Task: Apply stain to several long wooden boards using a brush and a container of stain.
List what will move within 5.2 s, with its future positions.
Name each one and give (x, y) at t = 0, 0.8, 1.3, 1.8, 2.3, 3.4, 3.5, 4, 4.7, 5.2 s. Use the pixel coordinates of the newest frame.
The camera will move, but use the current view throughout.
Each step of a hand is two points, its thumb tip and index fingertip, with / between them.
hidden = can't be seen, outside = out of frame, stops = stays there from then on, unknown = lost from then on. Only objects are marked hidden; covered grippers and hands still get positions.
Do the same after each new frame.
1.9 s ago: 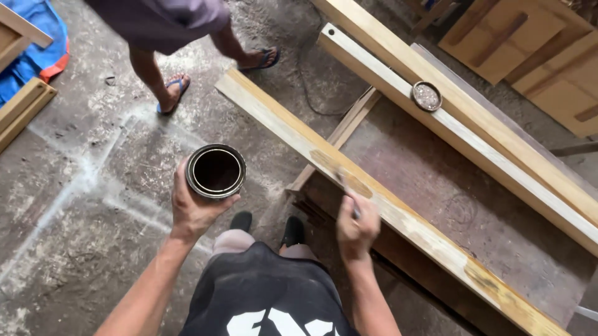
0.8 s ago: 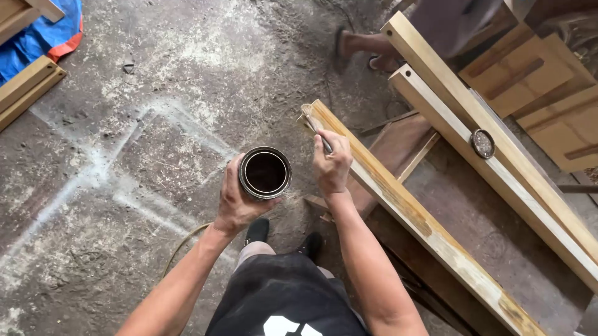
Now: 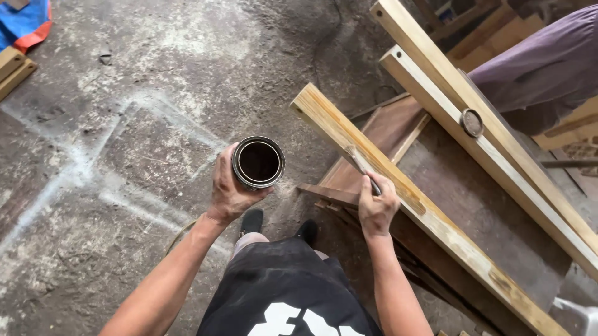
open metal can of stain: (258, 162) (356, 199) (373, 180) (335, 161) (376, 172) (463, 238) (466, 244) (485, 268) (499, 258) (484, 245)
small paintbrush: (363, 170) (370, 221) (410, 235) (399, 196) (461, 255) (494, 267) (515, 282) (509, 297) (503, 289) (515, 294)
left hand: (277, 190)/(243, 143) (346, 214)/(356, 173) (368, 200)/(374, 157) (340, 189)/(329, 137) (375, 200)/(375, 150) (453, 259)/(471, 218) (455, 264)/(474, 224) (466, 280)/(498, 247) (484, 279)/(508, 240) (472, 269)/(492, 230)
right hand: (367, 177)/(369, 171) (366, 219)/(369, 213) (422, 251)/(424, 244) (399, 203)/(403, 198) (464, 260)/(466, 259) (498, 268)/(498, 265) (520, 287)/(520, 282) (507, 294)/(510, 291) (506, 294)/(505, 290) (518, 295)/(508, 291)

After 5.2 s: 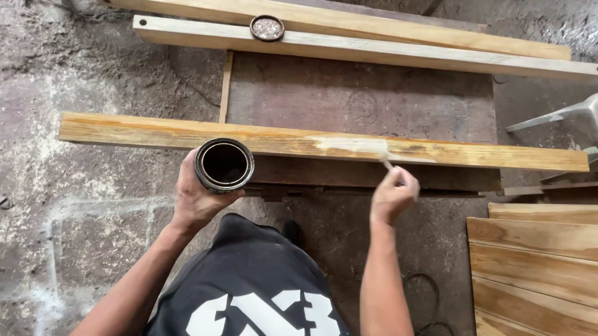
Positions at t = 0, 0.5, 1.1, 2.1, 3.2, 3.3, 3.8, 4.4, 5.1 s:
open metal can of stain: (224, 165) (219, 163) (254, 159) (233, 156) (32, 248) (37, 242) (36, 234) outside outside
small paintbrush: (391, 168) (363, 155) (375, 150) (396, 152) (73, 146) (66, 143) (48, 157) outside (85, 186)
left hand: (243, 194)/(210, 147) (237, 192)/(203, 146) (268, 189)/(240, 141) (255, 178)/(210, 141) (68, 250)/outside (72, 246)/(0, 250) (70, 236)/(0, 239) (31, 233)/outside outside
right hand: (391, 168)/(385, 170) (357, 157)/(357, 157) (389, 153)/(389, 151) (398, 154)/(400, 151) (42, 145)/(57, 141) (33, 145)/(47, 139) (17, 159)/(28, 151) outside (69, 195)/(73, 185)

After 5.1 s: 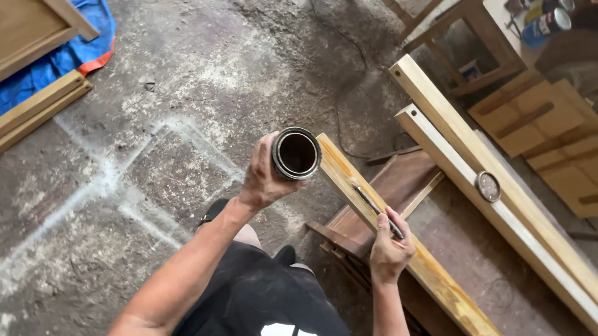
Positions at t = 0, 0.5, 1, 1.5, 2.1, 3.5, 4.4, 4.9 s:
open metal can of stain: (295, 154) (247, 138) (261, 138) (259, 140) (259, 138) (357, 207) (378, 209) (397, 219)
small paintbrush: (377, 209) (356, 168) (327, 130) (339, 133) (349, 135) (389, 210) stops
long wooden board: (435, 278) (435, 278) (435, 278) (435, 278) (435, 278) (435, 278) (420, 269) (398, 258)
left hand: (311, 182)/(284, 136) (256, 161)/(233, 115) (263, 157)/(248, 115) (262, 159)/(247, 118) (264, 159)/(248, 117) (339, 232)/(364, 183) (380, 240)/(376, 194) (396, 244)/(398, 198)
right hand: (381, 216)/(385, 210) (361, 169)/(365, 166) (327, 129)/(333, 132) (340, 131)/(344, 133) (348, 132)/(354, 138) (391, 255)/(413, 255) (433, 283)/(435, 264) (439, 268)/(458, 253)

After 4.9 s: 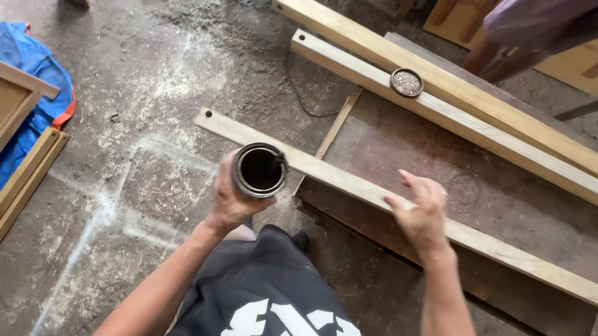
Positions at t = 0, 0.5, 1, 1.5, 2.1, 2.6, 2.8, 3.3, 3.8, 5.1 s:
open metal can of stain: (259, 171) (241, 182) (197, 162) (158, 157) (108, 185) (95, 184) (88, 182) (91, 176) (113, 173) (282, 217)
small paintbrush: (277, 163) (254, 173) (236, 180) (246, 187) (135, 142) (141, 123) (135, 126) (133, 145) (179, 159) (278, 234)
left hand: (275, 197)/(244, 149) (248, 197)/(224, 153) (210, 180)/(182, 138) (171, 180)/(140, 137) (128, 206)/(84, 173) (115, 203)/(71, 173) (110, 203)/(66, 172) (108, 198)/(68, 160) (125, 199)/(99, 152) (278, 238)/(273, 186)
right hand: (382, 200)/(398, 173) (253, 175)/(257, 164) (258, 184)/(266, 180) (259, 193)/(265, 187) (152, 148)/(153, 140) (154, 123)/(157, 119) (152, 128)/(156, 126) (151, 150)/(153, 147) (194, 168)/(198, 163) (277, 230)/(280, 227)

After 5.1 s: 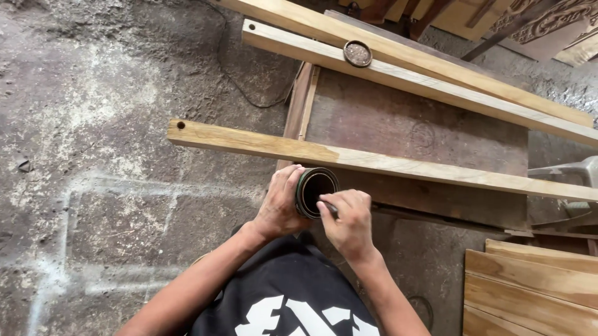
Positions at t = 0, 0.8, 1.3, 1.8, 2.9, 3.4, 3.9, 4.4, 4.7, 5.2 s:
open metal can of stain: (316, 193) (300, 173) (219, 181) (221, 176) (352, 174) (387, 169) (418, 165) (462, 162) (485, 169) (514, 179)
small paintbrush: (329, 206) (410, 188) (345, 173) (321, 162) (424, 174) (461, 168) (488, 166) (508, 177) (535, 172) (537, 179)
left hand: (316, 214)/(301, 167) (314, 201)/(288, 153) (247, 207)/(203, 165) (245, 201)/(201, 160) (364, 198)/(342, 156) (394, 193)/(381, 150) (421, 192)/(414, 145) (472, 186)/(454, 150) (491, 191)/(481, 157) (517, 200)/(511, 163)
right hand: (321, 205)/(323, 201) (419, 195)/(420, 189) (351, 180)/(351, 178) (327, 169)/(328, 166) (434, 180)/(433, 178) (471, 173)/(470, 170) (496, 171)/(497, 168) (515, 183)/(515, 179) (534, 177)/(534, 175) (548, 181)/(546, 179)

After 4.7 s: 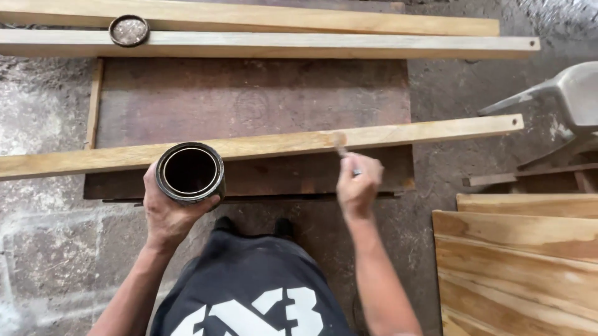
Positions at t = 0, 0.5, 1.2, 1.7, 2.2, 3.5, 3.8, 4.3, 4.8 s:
open metal can of stain: (191, 173) (247, 178) (257, 179) (266, 185) (272, 192) (275, 174) (275, 172) (278, 171) (280, 174)
small paintbrush: (347, 155) (358, 163) (419, 147) (390, 169) (295, 207) (463, 157) (484, 146) (502, 148) (472, 141)
left hand: (218, 198)/(170, 159) (266, 203)/(228, 159) (273, 209)/(240, 161) (275, 212)/(245, 163) (278, 212)/(253, 167) (291, 199)/(259, 155) (292, 198)/(261, 156) (294, 198)/(265, 153) (296, 200)/(267, 152)
right hand: (345, 162)/(346, 160) (371, 165)/(372, 162) (420, 148)/(417, 148) (400, 171)/(400, 167) (291, 208)/(292, 203) (460, 163)/(462, 160) (483, 152)/(483, 149) (500, 154)/(501, 151) (496, 141)/(496, 137)

